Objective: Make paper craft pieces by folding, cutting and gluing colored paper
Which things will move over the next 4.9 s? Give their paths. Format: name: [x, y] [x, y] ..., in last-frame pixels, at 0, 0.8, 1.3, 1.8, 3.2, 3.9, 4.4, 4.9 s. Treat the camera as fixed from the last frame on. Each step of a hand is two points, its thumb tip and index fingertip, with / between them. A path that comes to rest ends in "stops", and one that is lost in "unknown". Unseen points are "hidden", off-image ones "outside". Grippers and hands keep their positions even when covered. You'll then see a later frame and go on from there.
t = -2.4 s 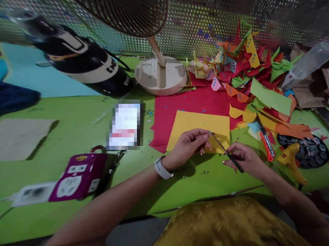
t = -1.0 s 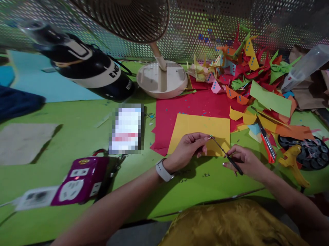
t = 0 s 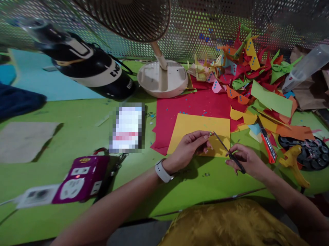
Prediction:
black-handled scissors: [230, 154] [230, 157] [230, 157] [231, 154] [230, 157] [229, 157] [232, 152] [255, 146]
thin green paper strip: [211, 134] [212, 135] [212, 135] [212, 134] [211, 135] [212, 136] [211, 137] [206, 129]
left hand: [211, 137]/[211, 137] [212, 138]/[214, 136] [212, 139]/[213, 137] [211, 137]/[211, 139] [213, 138]/[213, 139] [212, 137]/[213, 140] [213, 138]/[214, 139] [207, 130]/[204, 132]
right hand: [223, 167]/[229, 156] [223, 168]/[229, 159] [223, 168]/[230, 158] [225, 168]/[232, 156] [223, 169]/[229, 158] [222, 170]/[229, 159] [226, 166]/[232, 155] [250, 159]/[249, 148]

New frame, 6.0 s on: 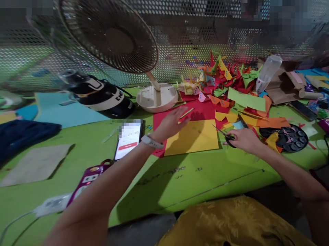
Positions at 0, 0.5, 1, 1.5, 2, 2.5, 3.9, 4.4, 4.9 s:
black-handled scissors: [226, 135] [222, 124] [222, 119] stops
flat yellow paper sheet: [192, 137] [196, 139] [204, 142] [203, 145] stops
yellow hot glue gun: [272, 141] [272, 141] [272, 141] [272, 141] [272, 145] [282, 139] [245, 120] [277, 118] [274, 132]
left hand: [190, 120]/[189, 108] [202, 165]/[203, 143] [214, 173]/[212, 148] [213, 176]/[216, 152] unknown
right hand: [224, 140]/[226, 137] [222, 128]/[225, 127] [223, 125]/[225, 122] [263, 151]/[262, 144] [277, 157]/[277, 146] [278, 149]/[285, 141] [239, 129]/[239, 131] [265, 125]/[264, 124] [264, 138]/[263, 136]

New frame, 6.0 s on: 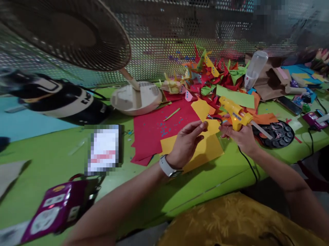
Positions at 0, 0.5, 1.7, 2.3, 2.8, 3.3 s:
yellow hot glue gun: [235, 113] [223, 122] [224, 118] [233, 123] [212, 144] hidden
folded yellow paper piece: [207, 118] [203, 125] [201, 139] [197, 136] [192, 133] [193, 133]
left hand: [209, 126]/[204, 124] [197, 128]/[197, 129] [192, 152]/[189, 131] [186, 144]/[181, 128] [183, 143]/[179, 130] [184, 145]/[180, 131]
right hand: [218, 128]/[222, 121] [208, 135]/[211, 127] [212, 133]/[216, 126] [221, 134]/[221, 131] [204, 154]/[212, 155] unknown

